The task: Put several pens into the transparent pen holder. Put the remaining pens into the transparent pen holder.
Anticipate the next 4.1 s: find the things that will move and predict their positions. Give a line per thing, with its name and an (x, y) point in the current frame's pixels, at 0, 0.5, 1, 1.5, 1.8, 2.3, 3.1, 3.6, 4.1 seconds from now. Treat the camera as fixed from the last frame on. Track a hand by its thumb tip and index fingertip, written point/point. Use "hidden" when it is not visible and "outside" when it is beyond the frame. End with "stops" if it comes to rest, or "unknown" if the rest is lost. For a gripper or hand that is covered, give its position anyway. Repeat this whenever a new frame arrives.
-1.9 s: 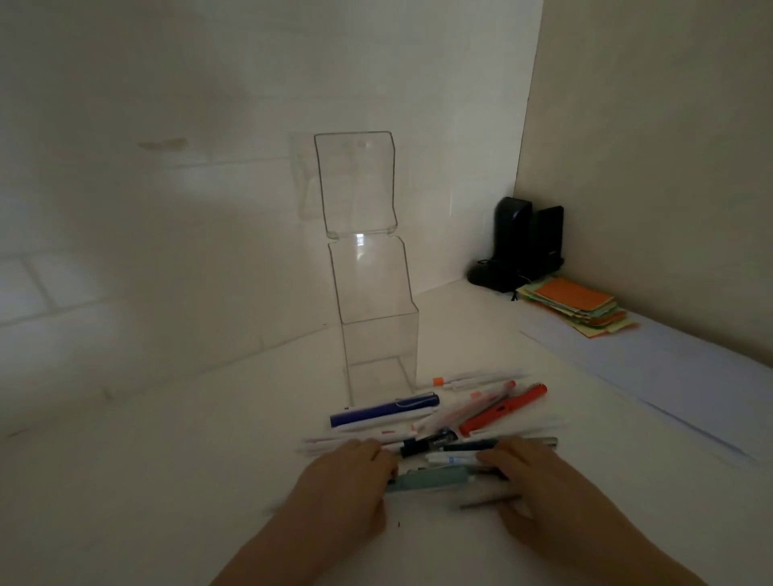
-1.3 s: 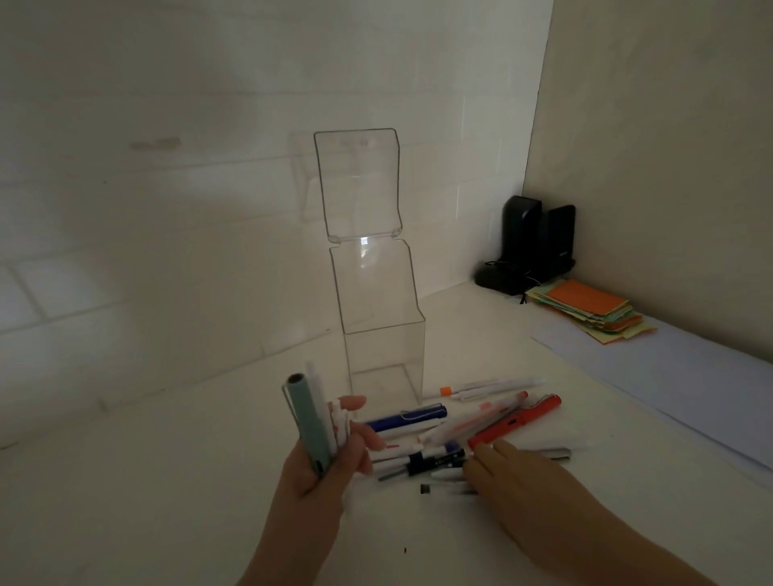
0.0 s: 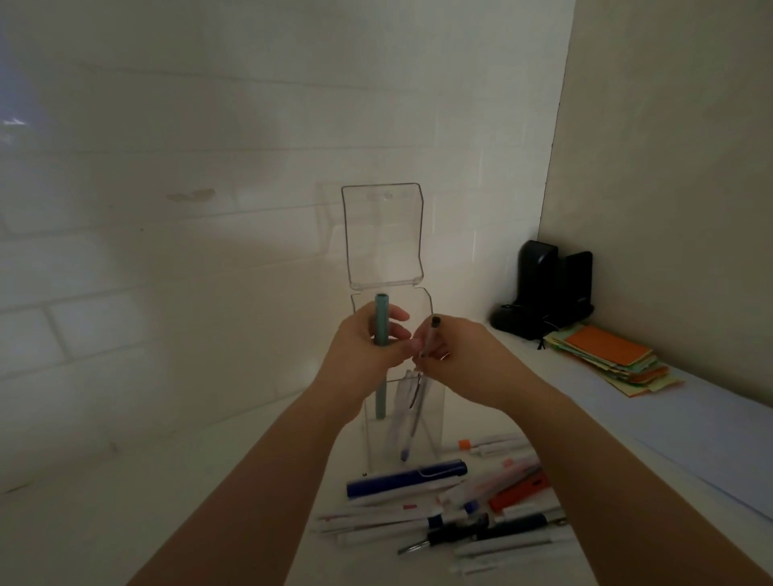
mint green pen and white pen bunch: (382, 355) (387, 420) stops
clear pen with black tip: (423, 375) (422, 404) (422, 404) (422, 404) (422, 404) (422, 404) hidden hidden hidden
black-capped pen and white pen bunch: (429, 534) (429, 534) (429, 534) (416, 543) (394, 503) (315, 280) (373, 395) stops
bunch of white click pens: (513, 555) (513, 555) (513, 555) outside outside (496, 298) (417, 395) stops
pink-banded pen and white pen bunch: (377, 514) (377, 514) (377, 514) (377, 514) (377, 514) (377, 514) (377, 514) (377, 514) (406, 517)
dark green and silver pen: (525, 523) (525, 523) (525, 523) (525, 523) (525, 523) (525, 523) (525, 523) (525, 523) (521, 546)
left hand: (421, 339)/(413, 319) (376, 347)/(379, 331) (419, 580)/(418, 501) (376, 521)/(388, 486) (362, 502)/(385, 487) (371, 306)/(376, 294) (412, 323)/(399, 301) (386, 447)/(400, 441) (383, 553)/(398, 501)
right hand: (418, 350)/(411, 344) (436, 346)/(434, 334) (521, 559)/(488, 509) (505, 553)/(481, 523) (499, 564)/(485, 533) (460, 294)/(451, 295) (417, 335)/(417, 326) (517, 486)/(502, 479) (536, 517)/(504, 486)

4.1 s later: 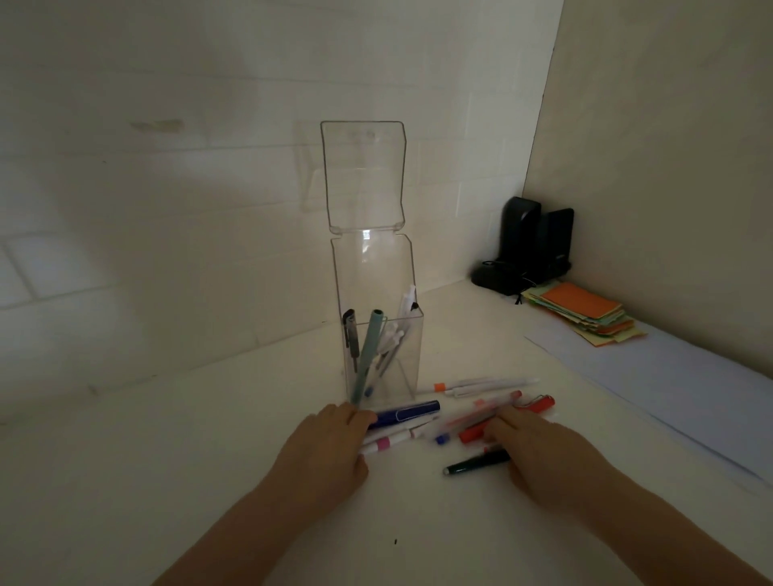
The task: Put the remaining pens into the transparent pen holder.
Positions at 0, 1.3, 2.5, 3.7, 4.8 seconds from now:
pink-banded pen and white pen bunch: (380, 443) (328, 216) (395, 369) (395, 369) hidden
dark green and silver pen: (483, 460) (414, 259) (398, 315) hidden hidden
blue fountain pen and white pen bunch: (399, 414) (399, 414) (399, 414) (342, 267) (370, 303)
red fountain pen: (507, 418) (507, 418) (507, 418) (479, 435) (396, 346)
left hand: (360, 479)/(375, 435) (340, 212)/(344, 216) (357, 357)/(366, 353) (371, 281)/(386, 276) (405, 383)/(419, 378)
right hand: (501, 446)/(474, 421) (383, 280)/(385, 267) (395, 285)/(387, 287) (475, 431)/(451, 419) (498, 359)/(481, 352)

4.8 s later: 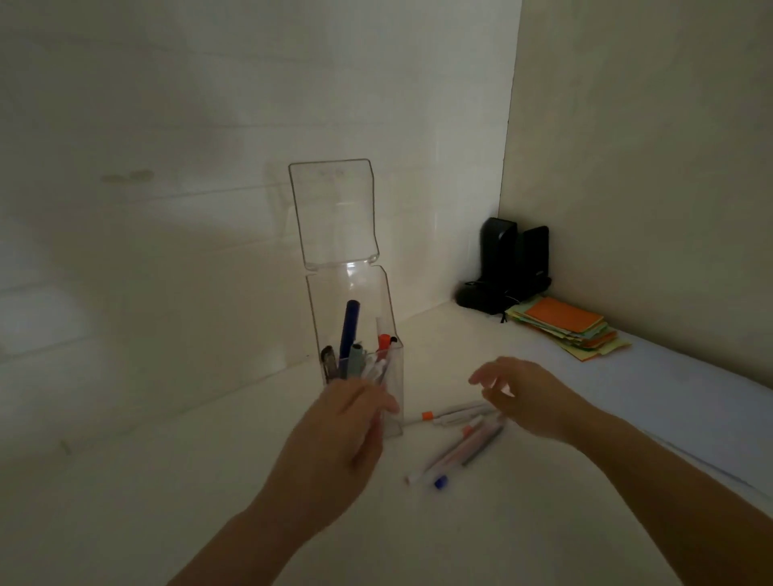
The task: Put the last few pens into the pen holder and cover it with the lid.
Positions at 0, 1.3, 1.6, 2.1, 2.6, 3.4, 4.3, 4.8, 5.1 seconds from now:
orange-banded pen and white pen bunch: (457, 413) (480, 289) (437, 244) (400, 300) (411, 286) (373, 339) stops
clear red gel pen: (459, 449) (248, 224) (324, 221) (346, 574) (346, 574) (346, 574) (375, 549) (327, 289) (343, 332)
blue gel pen and pink-white pen bunch: (466, 457) (285, 261) (325, 242) (326, 303) (350, 285) (328, 307) (332, 379) hidden hidden
left hand: (386, 420)/(400, 413) (318, 289)/(329, 283) (358, 281)/(359, 273) (372, 304)/(348, 261) (359, 305)/(345, 272) (330, 281)/(334, 264) (310, 413)/(309, 385) (320, 324)/(311, 294) (339, 325)/(300, 287)
right hand: (484, 383)/(466, 377) (463, 273)/(464, 308) (412, 235)/(404, 258) (377, 296)/(382, 303) (387, 273)/(383, 289) (375, 296)/(372, 278) (343, 486)/(337, 460) (370, 238)/(349, 219) (354, 298)/(363, 302)

